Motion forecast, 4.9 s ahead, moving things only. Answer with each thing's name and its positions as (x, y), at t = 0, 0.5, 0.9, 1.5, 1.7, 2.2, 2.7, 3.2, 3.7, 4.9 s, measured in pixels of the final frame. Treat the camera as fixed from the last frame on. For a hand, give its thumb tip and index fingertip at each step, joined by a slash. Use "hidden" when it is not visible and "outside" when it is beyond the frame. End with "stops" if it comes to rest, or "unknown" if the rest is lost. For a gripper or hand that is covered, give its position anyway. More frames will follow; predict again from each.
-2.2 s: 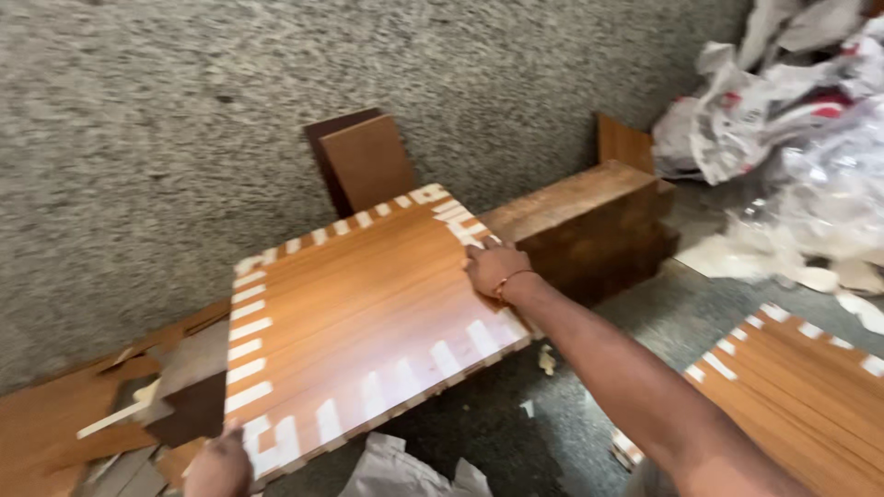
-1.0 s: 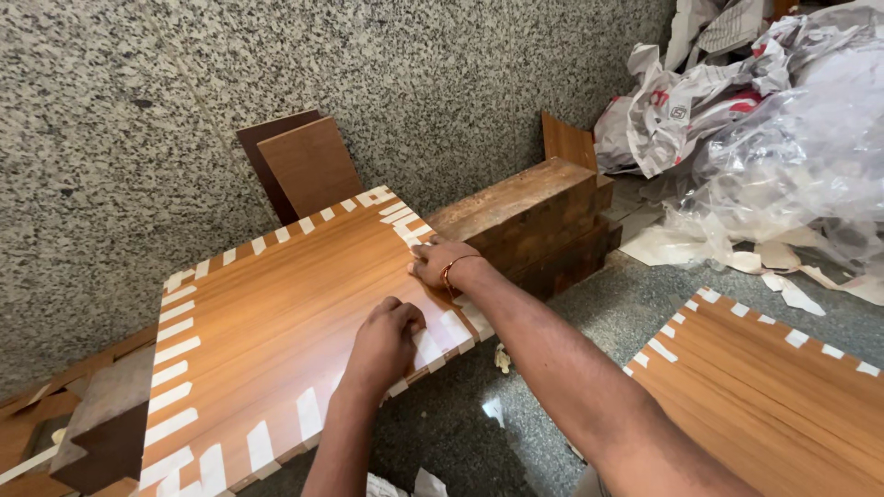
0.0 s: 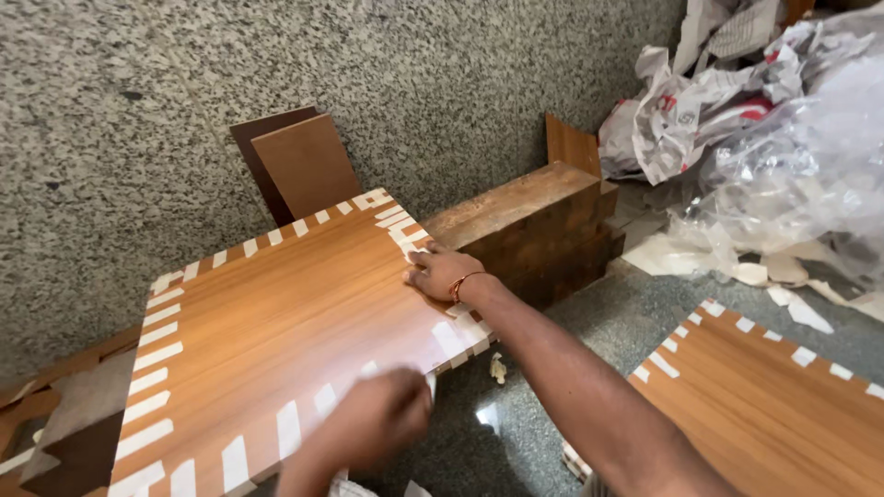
wooden panel with tape strips on its edges: (289, 331) (282, 334) (282, 346) (276, 330) (277, 329) (280, 338) (272, 342) (273, 346) (268, 338) (259, 340)
left hand: (417, 399)/(410, 402) (404, 461)/(392, 484) (364, 373)/(366, 360) (377, 378)/(377, 373) (410, 422)/(375, 374) (353, 416)/(378, 349) (355, 412)/(371, 334) stops
right hand: (403, 275)/(407, 250) (410, 286)/(413, 271) (448, 325)/(446, 321) (447, 337)/(447, 331) (446, 335)/(446, 329) (446, 333)/(450, 331) (436, 318)/(444, 312) (478, 396)/(469, 386) (450, 422)/(453, 414) (462, 305)/(468, 300)

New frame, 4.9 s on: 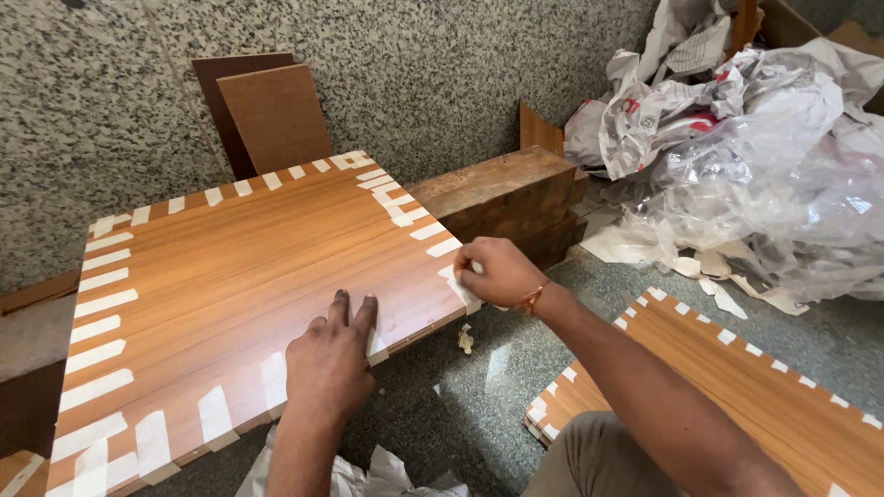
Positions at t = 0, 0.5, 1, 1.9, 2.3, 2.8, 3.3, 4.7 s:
wooden panel with tape strips on its edges: (249, 291) (249, 289) (256, 295) (261, 295) (265, 292) (260, 292) (261, 292) (277, 287)
left hand: (349, 367)/(367, 297) (350, 368)/(372, 297) (353, 363)/(372, 296) (350, 362)/(371, 297) (348, 370)/(372, 299) (352, 371)/(373, 300) (348, 370)/(371, 302) (379, 426)/(395, 430)
right hand: (460, 275)/(464, 272) (464, 280)/(464, 270) (486, 291)/(493, 305) (476, 372)/(518, 381) (490, 277)/(481, 269) (475, 268)/(481, 266) (481, 270)/(479, 261) (453, 431)/(416, 446)

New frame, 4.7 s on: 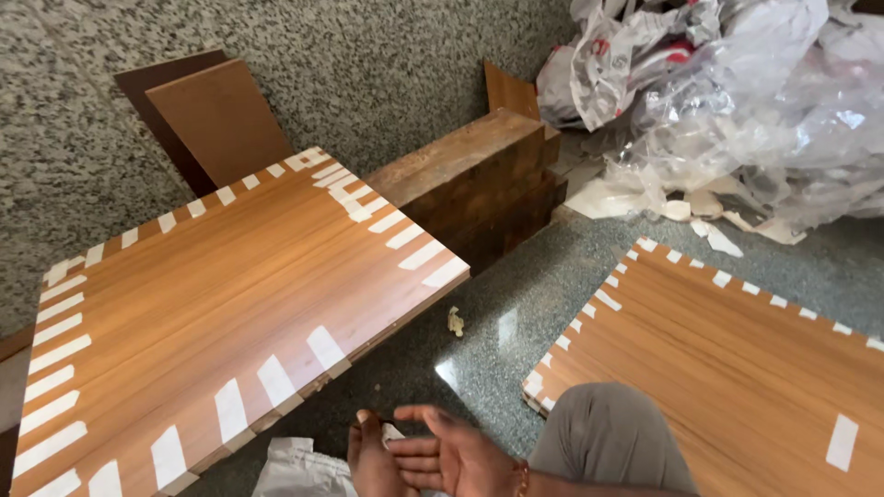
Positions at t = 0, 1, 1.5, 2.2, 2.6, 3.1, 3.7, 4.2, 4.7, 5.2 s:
wooden panel with tape strips on its edges: (217, 306) (217, 306) (217, 306) (222, 294) (222, 290) (223, 291) (226, 290) (235, 296) stops
crumpled wad of masking tape: (391, 435) (412, 428) outside (368, 390) (373, 372) stops
bunch of masking tape strips: hidden hidden hidden hidden hidden hidden hidden (459, 249) (452, 295) (418, 355)
left hand: (364, 414)/(383, 414) (379, 412)/(385, 412) (343, 443)/(345, 436) (306, 358)/(349, 363) (307, 329)/(339, 327) (308, 330)/(337, 333) (309, 334)/(340, 342) (311, 331)/(340, 337) (316, 329)/(343, 334) (312, 334)/(331, 338)
right hand: (428, 409)/(398, 428) (416, 407)/(414, 415) (476, 329)/(481, 337) (413, 277)/(418, 273) (415, 282)/(423, 278) (418, 277)/(422, 279) (423, 282)/(421, 279) (471, 226)/(467, 231) (451, 285)/(441, 281) (447, 301)/(438, 305)

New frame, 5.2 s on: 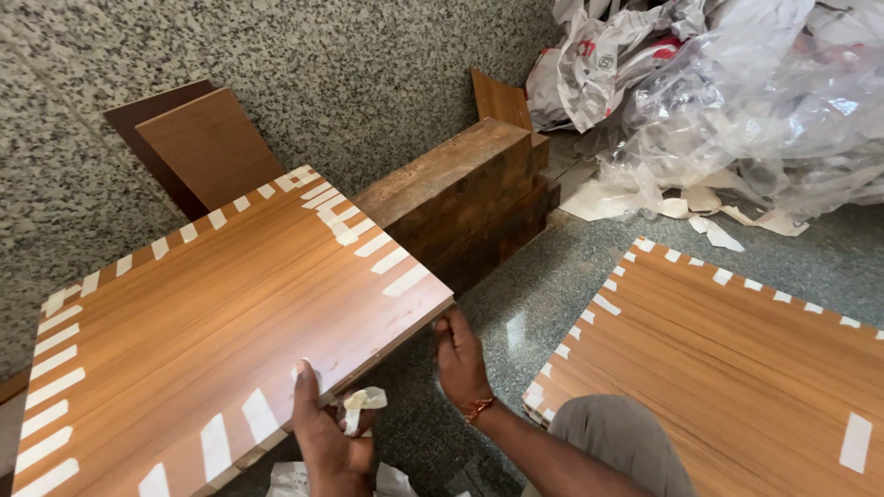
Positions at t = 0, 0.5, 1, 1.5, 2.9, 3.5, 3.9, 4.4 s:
wooden panel with tape strips on its edges: (218, 335) (226, 339) (206, 336) (201, 335) (212, 335) (201, 333) stops
crumpled wad of masking tape: (360, 405) (357, 408) (351, 408) (348, 408) (364, 429) (363, 396) stops
bunch of masking tape strips: (412, 382) (376, 453) (420, 361) (374, 280) (382, 283) (375, 289) (373, 288) (382, 290)
left hand: (300, 370)/(321, 371) (298, 372)/(327, 370) (290, 370)/(321, 373) (285, 365)/(324, 368) (293, 404)/(343, 402) (302, 359)/(324, 350) (305, 363)/(321, 361) (306, 361)/(325, 362)
right hand: (438, 325)/(430, 330) (382, 460)/(369, 448) (425, 353)/(431, 369) (380, 288)/(371, 276) (372, 274)/(372, 271) (374, 298)/(374, 293) (384, 291)/(371, 292) (383, 290)/(377, 287)

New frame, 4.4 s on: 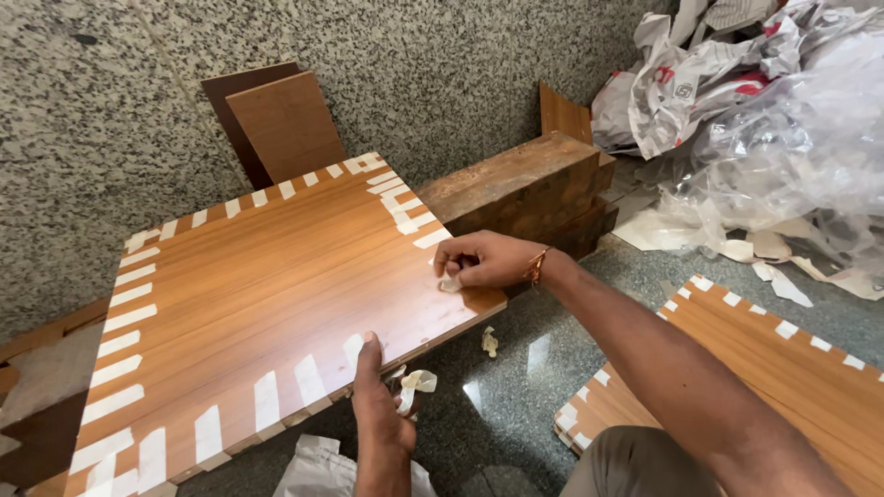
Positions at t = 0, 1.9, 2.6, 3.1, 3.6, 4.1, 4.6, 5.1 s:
wooden panel with tape strips on its edges: (279, 297) (301, 296) (282, 294) (279, 294) (290, 288) (300, 300) stops
crumpled wad of masking tape: (413, 387) (415, 394) (410, 395) (406, 395) (404, 391) (401, 404) (387, 448) (488, 415)
bunch of masking tape strips: (449, 283) (509, 361) (476, 276) (474, 267) (469, 260) (437, 409) (481, 399) hidden
left hand: (368, 339)/(381, 344) (375, 345)/(386, 344) (372, 345)/(384, 345) (370, 345)/(378, 353) (368, 343)/(381, 346) (370, 343)/(388, 341) (363, 434)/(372, 412) (525, 469)/(499, 405)
right hand: (451, 284)/(445, 280) (520, 333)/(510, 347) (432, 261)/(426, 257) (444, 224)/(445, 231) (449, 239)/(443, 242) (439, 354)/(434, 350) (464, 373)/(463, 347) (492, 343)/(476, 339)

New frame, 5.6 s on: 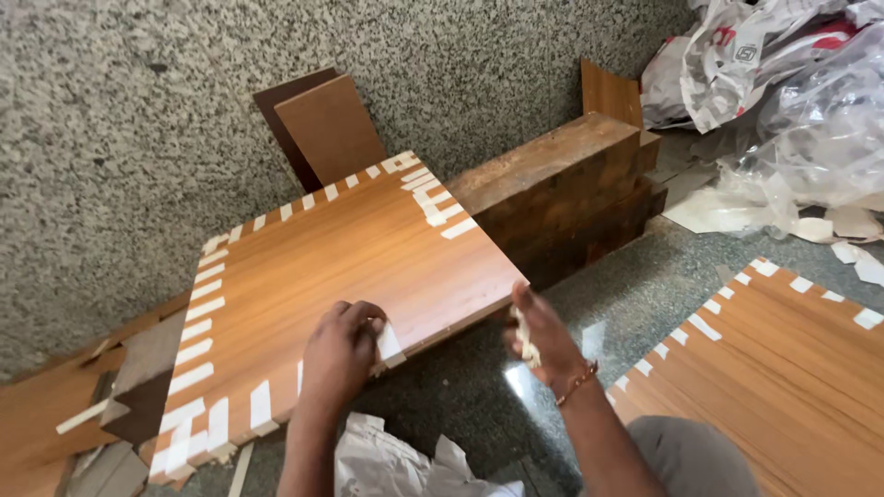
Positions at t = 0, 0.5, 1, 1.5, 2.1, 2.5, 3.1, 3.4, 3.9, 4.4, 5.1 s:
crumpled wad of masking tape: (525, 340) (483, 373) (488, 383) hidden hidden hidden hidden hidden hidden hidden hidden
white masking tape strip: (388, 344) (393, 345) (395, 345) (395, 349) (396, 353) (411, 376) (418, 420) hidden hidden hidden hidden
left hand: (379, 318)/(380, 316) (384, 317)/(388, 318) (386, 327)/(391, 320) (386, 321)/(374, 320) (390, 338)/(389, 329) (410, 407)/(419, 388) (436, 405)/(421, 412) (342, 350)/(342, 334) (348, 346)/(350, 344) (346, 363)/(352, 364) (340, 359)/(343, 351)
right hand: (524, 276)/(498, 295) (482, 312)/(444, 340) (453, 342)/(454, 372) (387, 278)/(400, 248) (390, 274)/(404, 248) (392, 272)/(402, 245) (390, 269)/(404, 248) (392, 272)/(403, 247) (393, 273)/(403, 245) (396, 274)/(400, 239) (393, 270)/(399, 238)

